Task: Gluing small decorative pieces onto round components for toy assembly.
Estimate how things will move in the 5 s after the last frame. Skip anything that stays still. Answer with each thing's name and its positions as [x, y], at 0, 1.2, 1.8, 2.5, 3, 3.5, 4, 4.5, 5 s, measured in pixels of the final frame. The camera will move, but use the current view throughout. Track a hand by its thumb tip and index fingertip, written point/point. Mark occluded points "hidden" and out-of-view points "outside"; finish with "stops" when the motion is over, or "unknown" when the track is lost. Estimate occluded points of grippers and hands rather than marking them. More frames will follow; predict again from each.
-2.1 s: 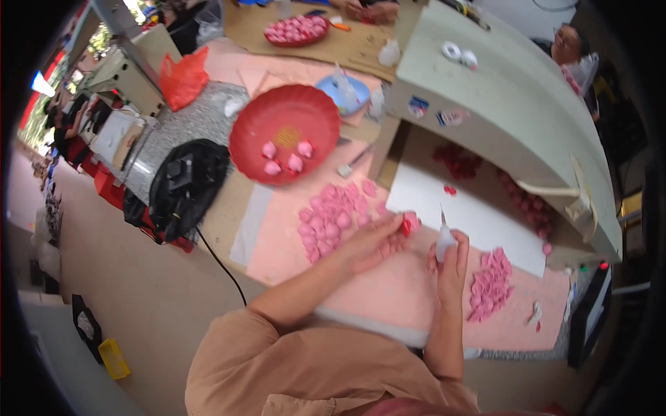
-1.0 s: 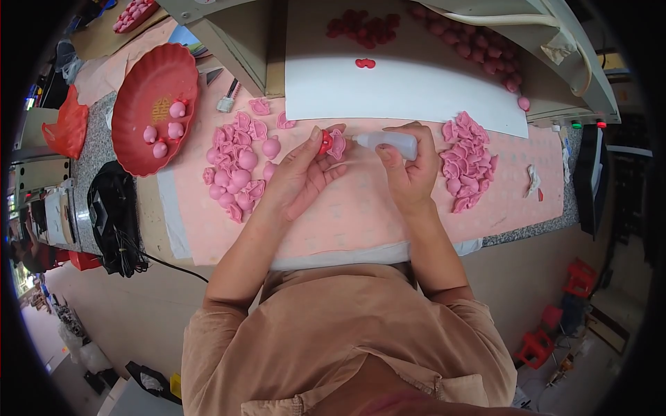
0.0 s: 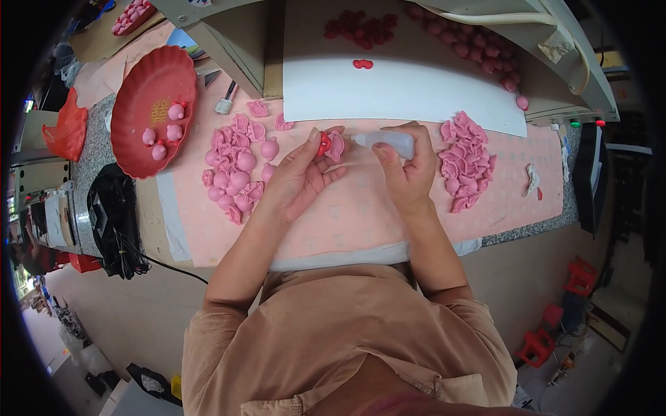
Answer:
pink toy shell with red bow: [332, 145] hidden [332, 144] [337, 141] [338, 135] [335, 133] stops

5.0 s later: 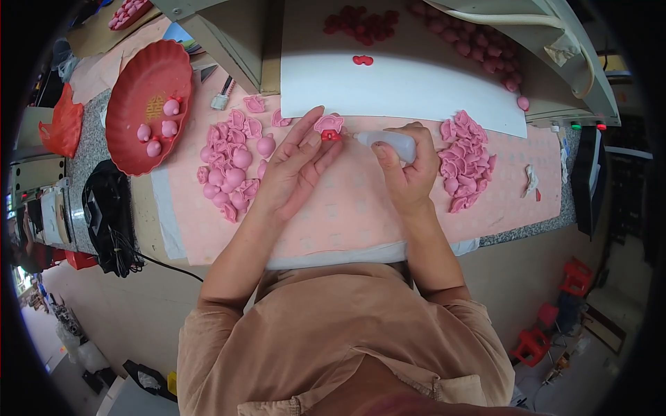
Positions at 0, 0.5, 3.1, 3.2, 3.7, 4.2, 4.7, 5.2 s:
translucent glue bottle: [391, 144] [389, 144] [392, 179] [394, 176] [389, 180] [346, 188] [383, 154] [378, 156]
pink toy shell with red bow: [330, 127] [330, 129] [312, 119] [311, 117] [311, 116] [292, 106] [329, 133] [333, 141]
round pink toy half: hidden hidden [367, 181] [367, 180] [364, 170] [332, 176] [344, 137] [343, 138]
left hand: [314, 135]/[325, 114] [312, 131]/[328, 115] [289, 123]/[307, 118] [289, 121]/[308, 117] [288, 121]/[306, 111] [273, 111]/[288, 105] [308, 131]/[332, 120] [319, 136]/[339, 127]
right hand: [369, 145]/[387, 134] [373, 144]/[386, 137] [376, 184]/[380, 169] [373, 180]/[379, 166] [382, 186]/[378, 162] [342, 191]/[330, 170] [346, 157]/[346, 125] [349, 159]/[339, 127]

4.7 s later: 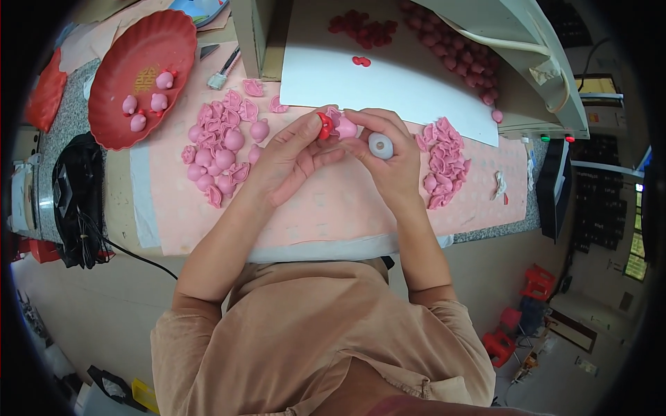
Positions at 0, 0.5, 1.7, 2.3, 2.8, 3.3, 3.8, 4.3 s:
translucent glue bottle: [381, 146] [375, 148] [374, 145] [375, 146] [374, 143] [367, 153] stops
pink toy shell with red bow: [329, 123] [331, 131] [338, 134] [338, 136] [337, 126] [343, 138] stops
left hand: [311, 117]/[332, 111] [321, 124]/[337, 119] [322, 148]/[327, 125] [321, 149]/[326, 128] [326, 137]/[327, 117] [330, 142]/[332, 120] [324, 145]/[325, 121] [325, 150]/[324, 123]
right hand: [345, 146]/[350, 115] [344, 149]/[342, 117] [351, 146]/[345, 117] [356, 147]/[349, 122] [341, 137]/[344, 114] [332, 151]/[350, 124] [337, 153]/[348, 127] [337, 156]/[347, 129]

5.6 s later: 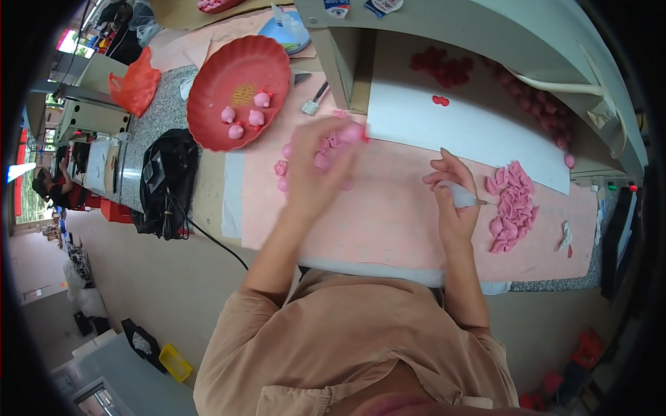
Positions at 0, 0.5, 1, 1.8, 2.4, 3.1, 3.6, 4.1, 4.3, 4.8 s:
translucent glue bottle: [459, 194] [481, 214] [446, 102] [581, 208] [590, 195] [461, 187] [467, 160] [442, 178] [440, 173] [437, 175]
pink toy shell with red bow: [355, 133] [236, 118] stops
round pink toy half: [351, 133] [236, 118] stops
small red bow: [440, 101] [440, 101] [437, 99] [426, 170] [425, 165] [437, 170] [441, 145] [416, 164] [415, 160] [420, 167]
hollow pink toy shell: hidden hidden [363, 137] [415, 180] [412, 175] [427, 181] [397, 151] [397, 154] [404, 158] [399, 161]
left hand: [349, 147]/[342, 123] [390, 116]/[395, 99] [364, 145]/[360, 130] [415, 152]/[424, 161] [413, 153]/[419, 159] [424, 162]/[432, 159] [399, 146]/[412, 133] [395, 156]/[392, 149] [401, 161]/[396, 157] [409, 164]/[399, 164]
right hand: [435, 187]/[443, 158] [465, 206]/[474, 192] [445, 100]/[452, 91] [580, 187]/[575, 181] [590, 178]/[587, 178] [444, 178]/[446, 162] [441, 150]/[438, 139] [416, 171]/[415, 156] [417, 167]/[415, 157] [415, 172]/[410, 165]

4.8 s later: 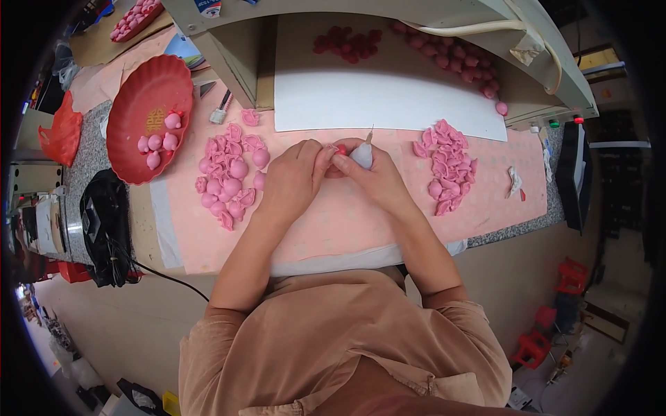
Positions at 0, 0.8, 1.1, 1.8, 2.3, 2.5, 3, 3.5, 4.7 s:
translucent glue bottle: [362, 155] [365, 153] [380, 130] [392, 148] stops
small red bow: [340, 151] [314, 146] [319, 136] [327, 146] [328, 148] [328, 147] [327, 148] [326, 148] [335, 150]
hollow pink toy shell: [319, 149] [311, 156] [326, 129] [337, 150] [339, 150] [338, 150] [338, 152] [337, 150] [337, 140]
left hand: [330, 151]/[320, 153] [301, 135]/[308, 117] [303, 131]/[323, 120] [317, 143]/[337, 137] [317, 143]/[338, 139] [318, 142]/[340, 140] [318, 139]/[343, 143] [317, 140]/[342, 143] [329, 153]/[331, 131]
right hand: [338, 157]/[331, 151] [349, 160]/[351, 148] [382, 136]/[381, 126] [378, 147]/[391, 141] stops

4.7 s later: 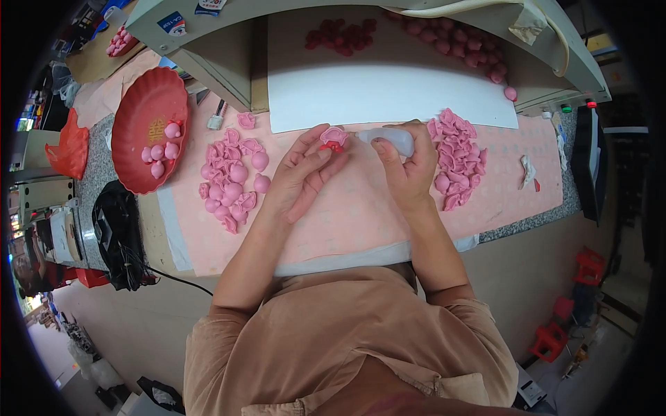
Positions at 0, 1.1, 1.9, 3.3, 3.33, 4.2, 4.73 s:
translucent glue bottle: [389, 140] [391, 140] [385, 142] [489, 155] [485, 158] [412, 160] [405, 162]
small red bow: [332, 147] [329, 143] [327, 140] [331, 164] [330, 162] [307, 132] [332, 149]
hollow pink toy shell: [334, 136] [328, 133] [329, 131] [344, 155] [342, 153] [317, 124] [342, 145]
round pink toy half: hidden hidden hidden [461, 151] [461, 151] [387, 156] [371, 148]
left hand: [325, 150]/[328, 127] [322, 148]/[323, 126] [318, 143]/[322, 123] [323, 164]/[345, 143] [319, 162]/[341, 140] [292, 131]/[310, 114] [319, 145]/[338, 134]
right hand: [373, 140]/[389, 132] [372, 142]/[389, 132] [370, 142]/[387, 136] [467, 143]/[468, 140] [462, 146]/[464, 141] [395, 156]/[396, 145] [374, 164]/[374, 139]

